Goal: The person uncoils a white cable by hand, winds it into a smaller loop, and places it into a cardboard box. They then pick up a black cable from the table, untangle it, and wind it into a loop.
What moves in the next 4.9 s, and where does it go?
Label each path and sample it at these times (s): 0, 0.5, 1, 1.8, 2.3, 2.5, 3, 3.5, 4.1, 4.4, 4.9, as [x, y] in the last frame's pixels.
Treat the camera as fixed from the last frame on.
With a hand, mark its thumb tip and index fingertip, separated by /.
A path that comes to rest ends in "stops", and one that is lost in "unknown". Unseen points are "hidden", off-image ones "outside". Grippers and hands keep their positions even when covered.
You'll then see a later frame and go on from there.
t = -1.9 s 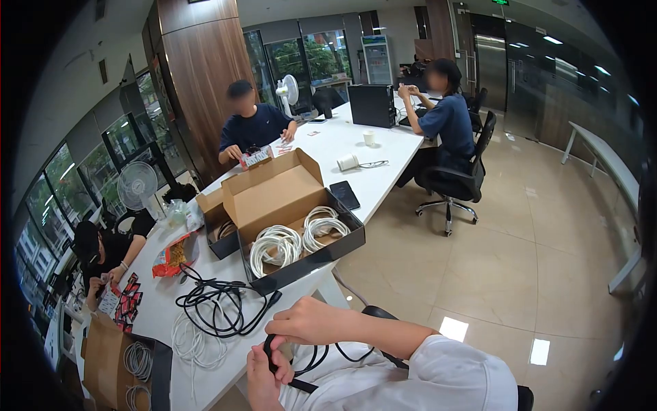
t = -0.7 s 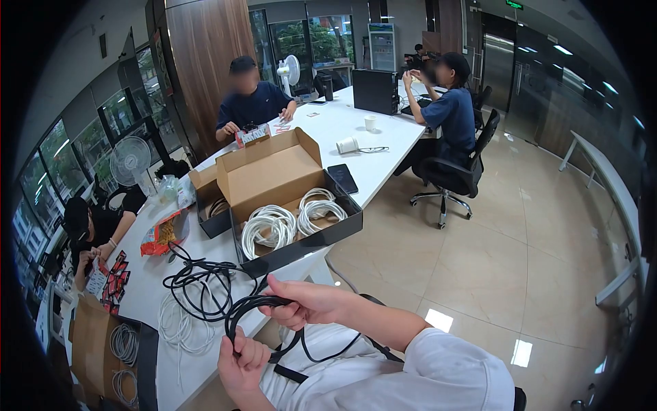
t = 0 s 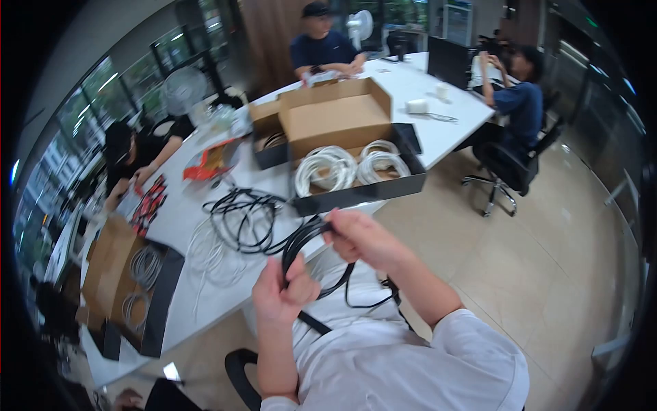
thick black coiled cable: [316, 260] [239, 245] [213, 254] [312, 273] [329, 282] [329, 288] [333, 294] [275, 269] stops
left hand: [266, 256]/[287, 279] [198, 259]/[217, 273] [192, 272]/[212, 271] [310, 283]/[327, 267] [328, 303]/[353, 294] [332, 307]/[359, 295] [304, 281]/[329, 306] [226, 265]/[247, 288] [226, 264]/[243, 286] [227, 265]/[244, 287] [232, 269]/[252, 290]
right hand: [334, 211]/[332, 241] [310, 279]/[298, 248] [306, 296]/[291, 281] [321, 307]/[313, 276] [338, 313]/[321, 279] [335, 312]/[325, 284] [324, 294]/[322, 269] [332, 258]/[320, 244] [328, 260]/[309, 239] [329, 272]/[308, 241] [311, 288]/[300, 247]

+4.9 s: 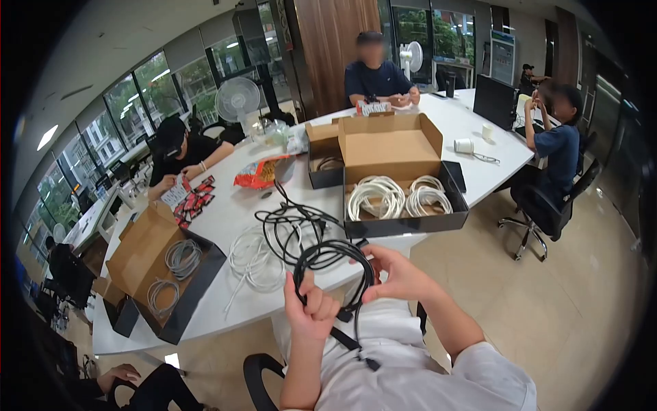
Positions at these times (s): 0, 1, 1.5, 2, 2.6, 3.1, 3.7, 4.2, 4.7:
thick black coiled cable: [333, 277] [352, 282] [355, 283] [331, 279] [328, 277] [309, 282] [321, 276] [311, 276] [323, 282]
left hand: [286, 274]/[303, 295] [310, 286]/[333, 308] [323, 286]/[345, 306] [283, 276]/[300, 296] [282, 273]/[299, 293] [262, 279]/[278, 300] [278, 272]/[293, 291] [260, 280]/[286, 297] [266, 285]/[291, 302]
right hand: [360, 301]/[354, 263] [360, 287]/[360, 273] [357, 267]/[360, 264] [376, 282]/[356, 279] [358, 281]/[378, 276] [362, 293]/[368, 279] [353, 277]/[374, 277] [363, 287]/[344, 276] [368, 307]/[341, 291]

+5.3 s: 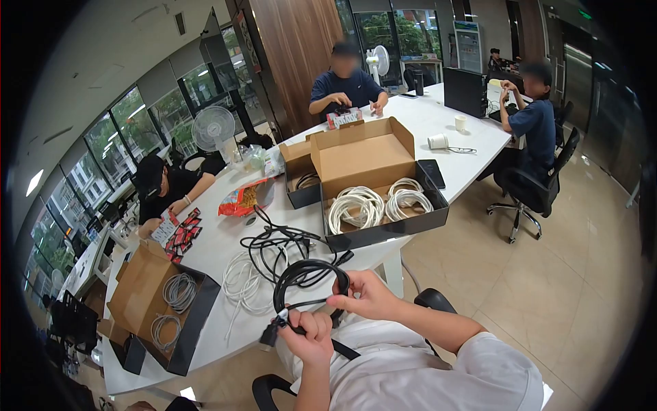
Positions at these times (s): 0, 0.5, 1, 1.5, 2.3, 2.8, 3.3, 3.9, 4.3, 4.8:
thick black coiled cable: [310, 295] [326, 296] [323, 297] [308, 291] [324, 276] [303, 269] [305, 273] [335, 278] [347, 276] [290, 248]
left hand: [271, 319]/[299, 326] [328, 326]/[334, 334] [319, 329]/[330, 331] [274, 301]/[294, 315] [308, 293]/[318, 296] [283, 293]/[300, 293] [306, 308]/[315, 301] [335, 304]/[335, 297] [354, 302]/[349, 281] [300, 275]/[300, 266]
right hand: [328, 304]/[337, 300] [329, 291]/[344, 293] [333, 291]/[327, 272] [328, 293]/[324, 287] [344, 267]/[340, 241] [342, 315]/[320, 292] [332, 305]/[350, 235] [334, 292]/[342, 257] [338, 279]/[349, 258] [319, 273]/[317, 229]

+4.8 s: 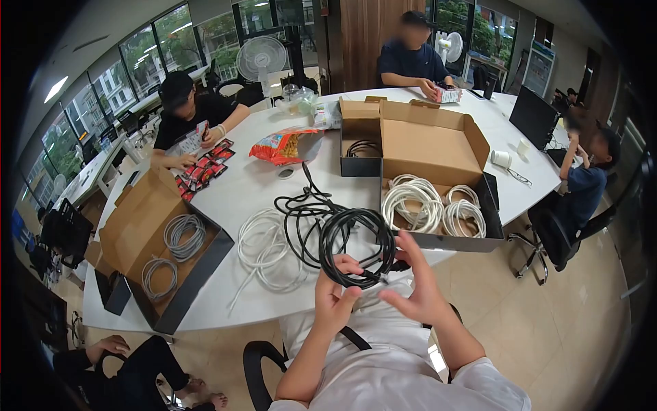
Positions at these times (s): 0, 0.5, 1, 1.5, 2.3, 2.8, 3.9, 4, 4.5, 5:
thick black coiled cable: [356, 248] [327, 219] [345, 147] [348, 114] [360, 143] [361, 130] hidden hidden hidden [372, 154]
thin black cable: [311, 211] [311, 211] [311, 211] [311, 211] [311, 211] [311, 211] [324, 218] [313, 205] [378, 239] [379, 250]
left hand: [363, 288]/[359, 271] [335, 232]/[334, 231] [372, 248]/[360, 196] [351, 247]/[352, 218] [356, 247]/[361, 225] [356, 245]/[361, 230] [275, 216]/[277, 212] [257, 211]/[260, 207] [237, 220]/[238, 214] [216, 226]/[221, 218]
right hand: [381, 287]/[398, 237] [361, 243]/[356, 218] [369, 143]/[365, 127] [352, 107]/[349, 106] [356, 127]/[357, 127] [363, 120]/[364, 118] [396, 208]/[393, 180] [408, 204]/[406, 175] [529, 162]/[532, 140] [587, 170]/[596, 151]

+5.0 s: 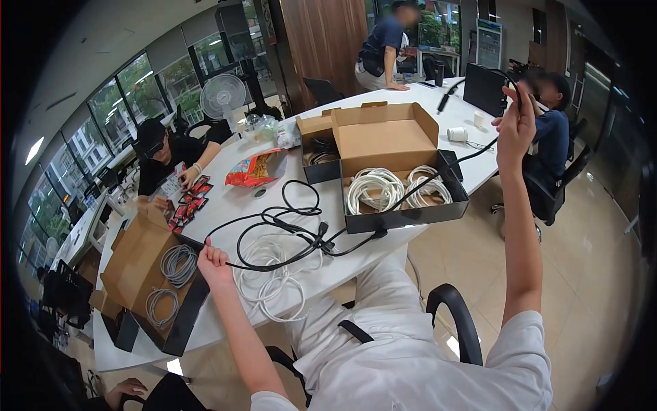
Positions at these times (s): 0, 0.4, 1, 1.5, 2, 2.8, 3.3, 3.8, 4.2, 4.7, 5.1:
thin black cable: [344, 230] [349, 246] [367, 266] [388, 277] [377, 286] [373, 268] [337, 290] [263, 273] [220, 201] [380, 169] [403, 113]
black power cord with plug: [296, 227] [293, 234] [318, 238] [319, 226] [319, 226] [319, 226] [319, 226] [319, 226] [298, 225] [305, 220] [305, 220]
loose white cable: [272, 275] [272, 275] [272, 275] [272, 275] [274, 289] [270, 244] [259, 256] stops
left hand: [205, 245]/[208, 237] [193, 233]/[205, 222] [212, 206]/[225, 211] [213, 221]/[202, 216] [286, 321]/[257, 303] [254, 263]/[237, 250] [322, 263]/[317, 262] [253, 201]/[257, 200] [239, 146]/[257, 131] [301, 217]/[279, 182] [294, 238]/[278, 215]
right hand: [514, 102]/[517, 83] [514, 123]/[518, 105] [504, 153]/[505, 134] [505, 177]/[506, 157] [500, 183]/[502, 161] [501, 189]/[501, 169] [452, 211]/[439, 202] [359, 207]/[353, 201] [312, 223]/[305, 202] [292, 184]/[295, 189] [319, 106]/[309, 125]

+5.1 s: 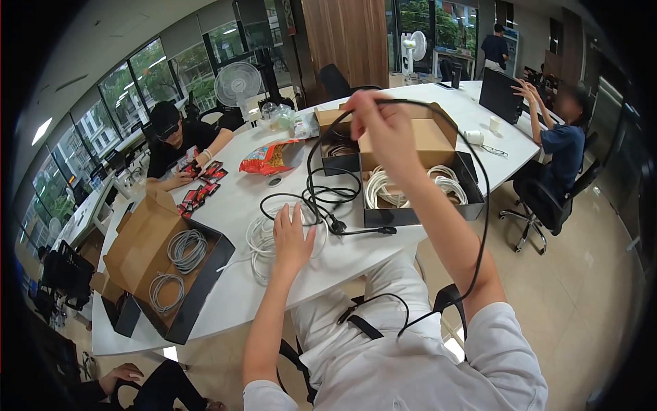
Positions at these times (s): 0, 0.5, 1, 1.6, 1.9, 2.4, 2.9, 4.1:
thin black cable: [436, 111] [470, 99] [498, 123] [477, 132] [409, 224] [419, 272] [468, 241] [339, 260]
left hand: [312, 229]/[297, 205] [316, 245]/[308, 218] [369, 254]/[354, 224] [331, 254]/[347, 260] [290, 263]/[301, 258] [336, 266]/[341, 249] [330, 268]/[338, 282] [303, 263]/[321, 251]
right hand: [359, 95]/[346, 114] [446, 68]/[414, 55] [476, 84]/[449, 71] [477, 127]/[453, 118] [391, 208]/[394, 205] [351, 275]/[357, 266] [445, 178]/[427, 189] [364, 253]/[353, 265]

